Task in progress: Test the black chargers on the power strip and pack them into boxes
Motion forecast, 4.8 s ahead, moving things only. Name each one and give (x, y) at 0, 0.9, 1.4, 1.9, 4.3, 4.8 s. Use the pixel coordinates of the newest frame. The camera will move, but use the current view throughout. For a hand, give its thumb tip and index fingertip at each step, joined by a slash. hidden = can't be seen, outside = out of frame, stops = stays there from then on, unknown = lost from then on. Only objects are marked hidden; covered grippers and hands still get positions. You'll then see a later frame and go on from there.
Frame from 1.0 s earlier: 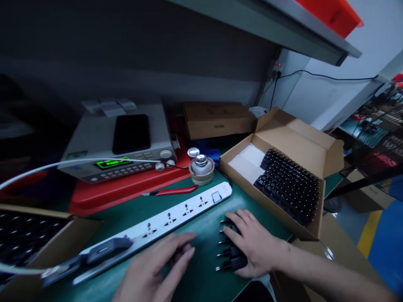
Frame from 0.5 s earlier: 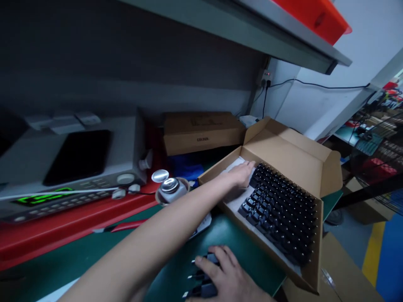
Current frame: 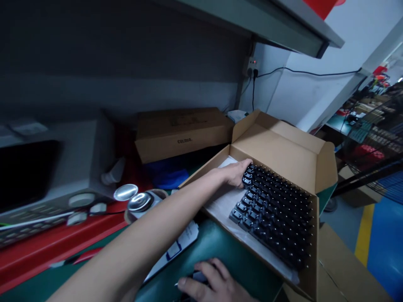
bunch of black chargers: (194, 286) (205, 285) (215, 258) hidden outside outside
bunch of black chargers: (249, 174) outside hidden hidden outside hidden
bunch of black chargers: hidden hidden hidden hidden (213, 284) (215, 301)
left hand: (243, 187)/(253, 168) outside unknown
right hand: outside/(182, 281) outside outside unknown

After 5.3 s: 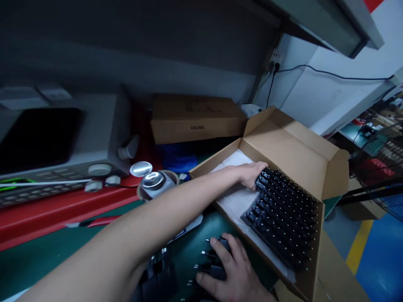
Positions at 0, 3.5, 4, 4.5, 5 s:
bunch of black chargers: (211, 270) (204, 252) stops
bunch of black chargers: (262, 179) outside outside outside outside
bunch of black chargers: hidden (246, 195) (245, 194) outside outside
right hand: (206, 287)/(211, 241) (235, 207)/(247, 187) (238, 206)/(246, 180) outside/(225, 282) outside/(221, 288)

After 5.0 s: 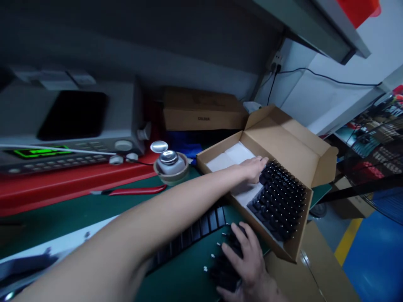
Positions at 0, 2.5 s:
bunch of black chargers: (227, 262) outside
right hand: (221, 287)/(222, 246) outside

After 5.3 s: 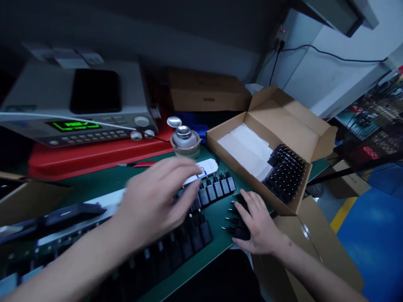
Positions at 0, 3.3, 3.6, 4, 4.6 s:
bunch of black chargers: (241, 216) (253, 200) (238, 209) (230, 215) (230, 215)
pair of black chargers: hidden hidden hidden outside (164, 182)
pair of black chargers: hidden hidden hidden (240, 209) (159, 179)
left hand: (213, 175)/(216, 169) outside outside outside (123, 203)/(138, 190)
right hand: (236, 239)/(234, 204) (233, 235)/(233, 212) (222, 231)/(230, 205) (243, 217)/(242, 200) (168, 182)/(161, 181)

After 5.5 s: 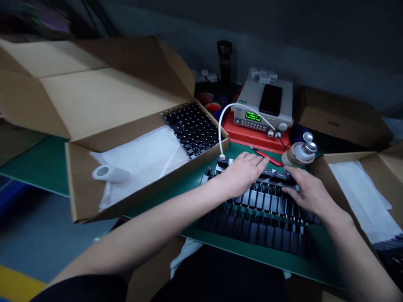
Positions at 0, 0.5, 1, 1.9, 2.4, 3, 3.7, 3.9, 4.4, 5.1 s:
white test cable: (227, 107) (227, 109) (245, 106) (299, 95) (240, 133) (242, 133) (291, 117) (245, 138) (241, 143) (244, 141)
pair of black chargers: (224, 164) (222, 162) (230, 164) (234, 166) (157, 148) (180, 158) stops
pair of black chargers: hidden hidden hidden hidden hidden hidden (205, 218) (207, 214) (226, 166) (233, 165)
left hand: (250, 175)/(268, 163) (222, 167)/(227, 155) (222, 167)/(226, 160) (237, 178)/(238, 162) (167, 162)/(165, 142) (183, 169)/(185, 152) (215, 228)/(213, 206) (207, 226)/(213, 209) (221, 174)/(230, 169) (218, 166)/(237, 153)
right hand: (286, 184)/(284, 168) (222, 155)/(222, 155) (234, 161)/(236, 165) (262, 150)/(263, 150) (253, 164)/(249, 161) (252, 164)/(251, 162) (271, 157)/(269, 157) (269, 165)/(267, 167) (268, 166)/(265, 169) (275, 165)/(271, 166)

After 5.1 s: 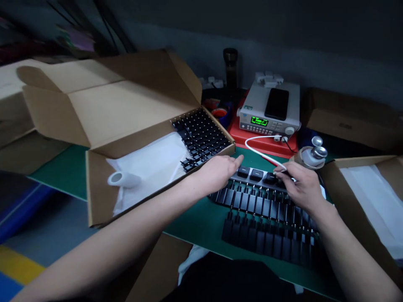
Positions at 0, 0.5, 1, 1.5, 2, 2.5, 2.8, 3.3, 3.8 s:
white test cable: (249, 147) (252, 156) (259, 154) (260, 153) (258, 154) (283, 145) (261, 158) stops
pair of black chargers: (263, 176) (265, 177) (262, 187) (178, 155) (184, 158) stops
pair of black chargers: hidden hidden hidden hidden (224, 230) (203, 193) (259, 179) (268, 178) hidden
left hand: (223, 172)/(243, 159) (257, 183)/(262, 174) (254, 194)/(263, 175) (177, 165)/(184, 155) (192, 187)/(198, 170) (201, 202)/(203, 188) (250, 188)/(262, 182) (254, 175)/(261, 177) (279, 186)/(285, 179)
right hand: (282, 171)/(277, 173) (293, 177)/(289, 178) (291, 177)/(289, 174) (291, 179)/(288, 172) (290, 178)/(289, 174) (310, 178)/(308, 178) (309, 181)/(306, 182) stops

